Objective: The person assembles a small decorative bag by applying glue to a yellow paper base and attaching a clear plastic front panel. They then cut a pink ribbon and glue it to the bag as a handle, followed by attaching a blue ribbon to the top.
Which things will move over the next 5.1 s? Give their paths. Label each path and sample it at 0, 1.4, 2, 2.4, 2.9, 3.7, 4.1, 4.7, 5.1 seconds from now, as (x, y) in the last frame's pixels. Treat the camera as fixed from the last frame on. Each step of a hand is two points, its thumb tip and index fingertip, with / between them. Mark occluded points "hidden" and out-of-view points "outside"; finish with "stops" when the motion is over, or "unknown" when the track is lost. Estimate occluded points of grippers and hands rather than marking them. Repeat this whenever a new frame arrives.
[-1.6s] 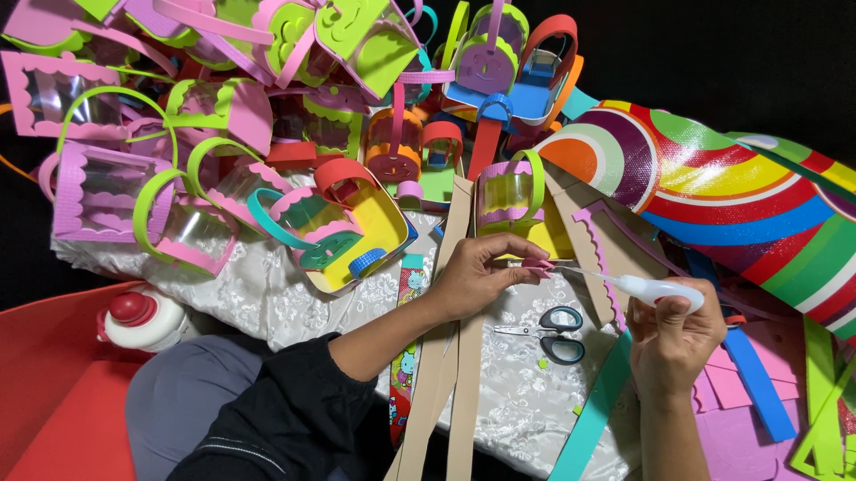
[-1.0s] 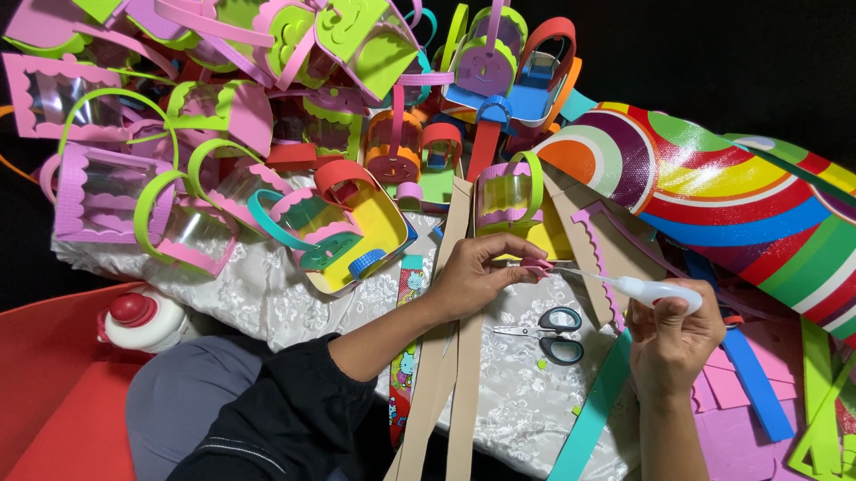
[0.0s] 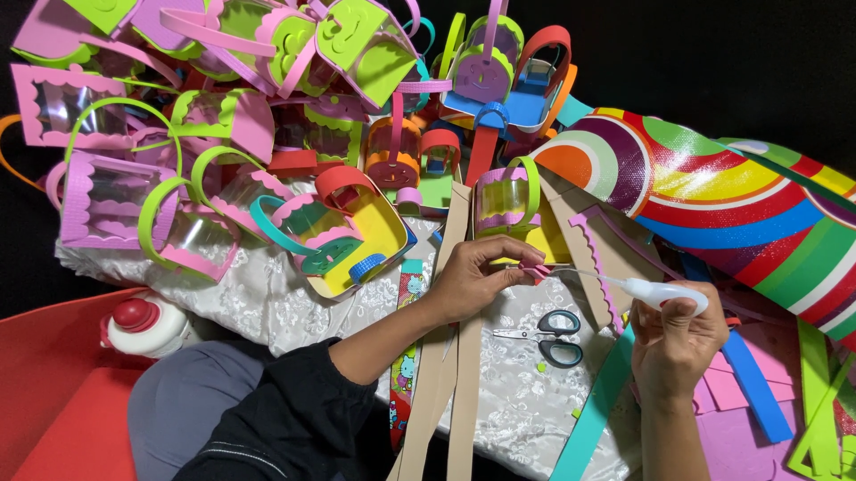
left hand: (532, 277)/(541, 261) (529, 285)/(541, 262) (527, 279)/(540, 259) (529, 281)/(540, 259) (531, 283)/(542, 261) (528, 279)/(539, 257) (527, 270)/(536, 249) (537, 299)/(529, 264) (523, 286)/(525, 270)
right hand: (685, 299)/(662, 298) (679, 303)/(663, 297) (684, 302)/(667, 300) (690, 303)/(671, 302) (669, 306)/(657, 304) (675, 308)/(661, 306) (682, 279)/(664, 308) (558, 302)/(573, 289) (535, 276)/(532, 283)

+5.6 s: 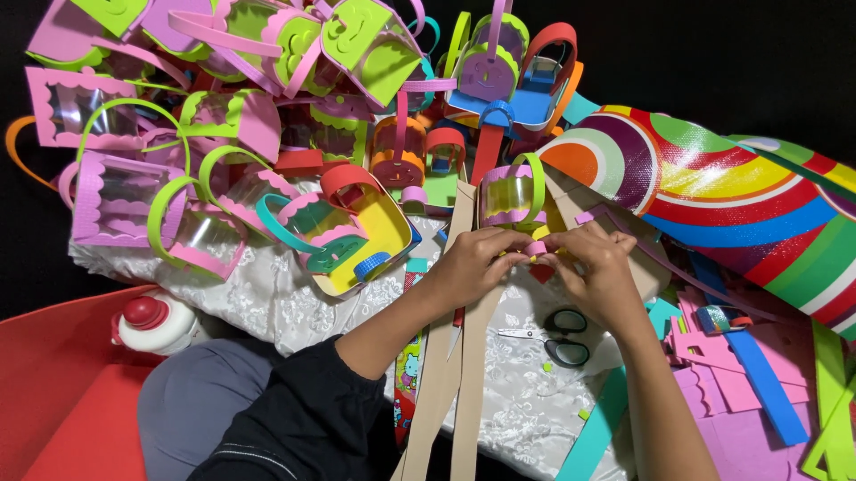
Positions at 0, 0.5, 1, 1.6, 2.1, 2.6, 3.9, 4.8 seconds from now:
left hand: (526, 255)/(535, 241) (520, 251)/(525, 237) (518, 254)/(510, 246) (517, 256)/(507, 253) (517, 257)/(508, 253) (517, 258)/(508, 253) (509, 262)/(506, 254) (507, 266)/(511, 247)

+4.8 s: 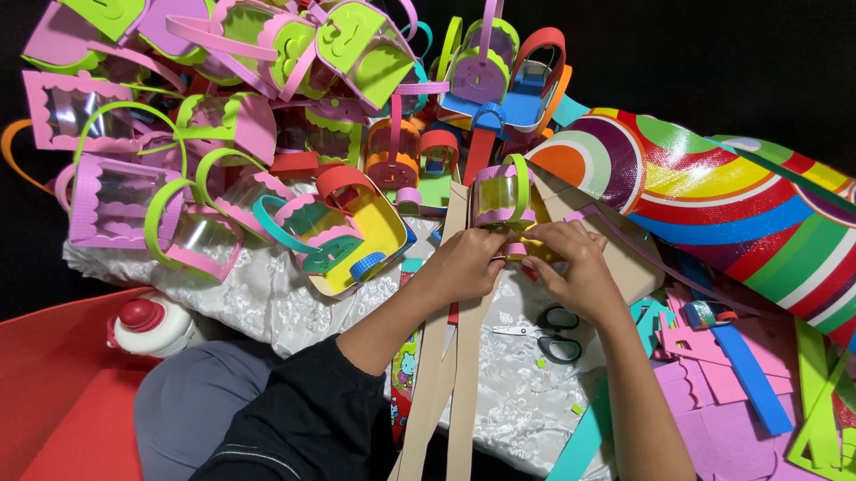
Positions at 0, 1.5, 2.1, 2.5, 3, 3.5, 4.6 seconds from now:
white glue bottle: hidden hidden (597, 354) (608, 362) (633, 295) (601, 258) (618, 253)
small pink foam strip: (515, 249) (527, 231) (523, 228) stops
yellow tray with clear green-handled basket: (510, 212) (523, 202) (519, 199) stops
left hand: (501, 265)/(504, 246) (504, 243)/(513, 219) (501, 236)/(507, 222) (496, 236)/(504, 222) (497, 241)/(499, 228) stops
right hand: (527, 261)/(523, 238) (570, 336)/(580, 323) (601, 382)/(590, 335) (610, 373)/(617, 360) (651, 282)/(628, 270) (609, 254)/(607, 240) (639, 239)/(625, 257)

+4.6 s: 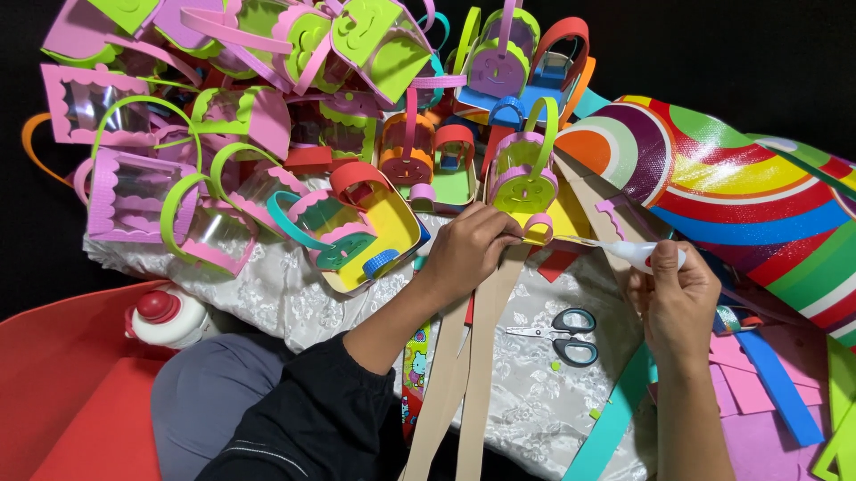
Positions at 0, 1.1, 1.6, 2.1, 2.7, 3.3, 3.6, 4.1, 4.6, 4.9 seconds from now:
white glue bottle: (641, 255) (620, 257) (638, 249) (636, 251) (645, 262) (633, 261) (633, 261) (634, 262) (636, 262) (647, 251)
small pink foam strip: (538, 224) (539, 229) (531, 239) (531, 241) (528, 243) (529, 242) (530, 242) (532, 243) stops
left hand: (514, 239)/(516, 232) (507, 240)/(514, 237) (508, 250)/(521, 227) (510, 250)/(517, 233) (527, 259)/(521, 224) (531, 262)/(529, 250) (536, 259)/(534, 244) (536, 262)/(535, 254) (537, 262)/(534, 254) (530, 259)/(534, 243)
right hand: (664, 241)/(648, 260) (634, 242)/(620, 257) (661, 237)/(646, 254) (657, 238)/(643, 248) (658, 244)/(652, 265) (639, 245)/(634, 266) (642, 244)/(636, 263) (639, 245)/(635, 260) (639, 248)/(637, 260) (655, 249)/(658, 250)

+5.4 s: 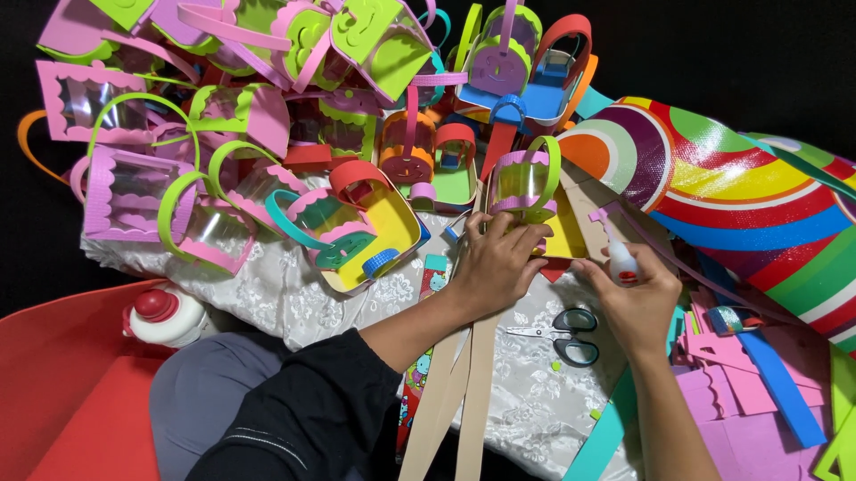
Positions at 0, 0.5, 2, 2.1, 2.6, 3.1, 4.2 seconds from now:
white glue bottle: (621, 258) (599, 254) (593, 252) (593, 251) (603, 248) (639, 245) (677, 260)
small pink foam strip: (539, 244) (537, 243) (532, 243) (532, 243) (533, 243) (532, 246) (491, 256)
left hand: (543, 260)/(550, 232) (542, 260)/(544, 231) (538, 259)/(539, 229) (539, 259)/(538, 230) (543, 269)/(547, 221) (495, 228)/(479, 204) (458, 201)/(474, 174)
right hand: (571, 263)/(603, 251) (556, 258)/(594, 252) (553, 255)/(593, 245) (553, 255)/(595, 244) (552, 259)/(600, 243) (585, 265)/(639, 239) (639, 260)/(653, 263)

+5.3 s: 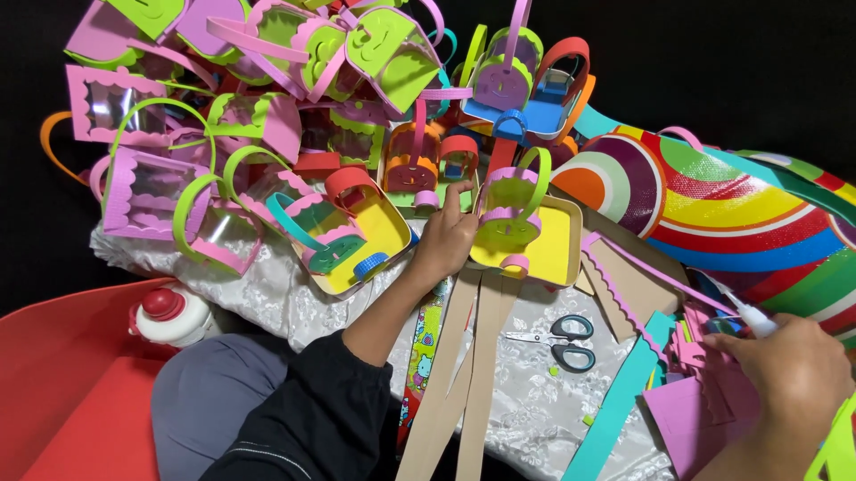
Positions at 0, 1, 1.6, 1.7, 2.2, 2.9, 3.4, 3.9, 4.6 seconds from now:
white glue bottle: (756, 321) (747, 315) (739, 364) (740, 360) (723, 295) (686, 300) (690, 291) (719, 305) (782, 296)
small pink foam strip: (515, 265) (499, 297) (508, 310) (506, 310) (498, 308) stops
yellow tray with clear green-handled basket: (523, 230) (520, 264) (528, 276) (525, 276) (529, 286) stops
blue foam strip: (709, 305) (690, 373) (694, 385) (696, 381) (670, 296) (634, 301) (642, 256) (662, 232) (746, 260)
tiny basket with red handle: (718, 329) (681, 325) (680, 425) (678, 407) (637, 303) (609, 305) (625, 256) (660, 270) hidden
glossy bag with colorful circles: (716, 220) (720, 230) (730, 254) stops
left hand: (471, 216)/(474, 192) (477, 215)/(488, 215) (491, 234)/(494, 230) (486, 229)/(490, 226) (565, 208)/(570, 192) (629, 267)/(645, 235) (598, 222)/(611, 209) (609, 224)/(599, 163) (629, 283)/(629, 290)
right hand: (702, 332)/(763, 338) (703, 314)/(720, 333) (698, 393)/(722, 383) (701, 389)/(718, 375) (676, 293)/(692, 286) (638, 301)/(645, 288) (647, 298)/(648, 260) (672, 315)/(676, 296) (744, 281)/(734, 297)

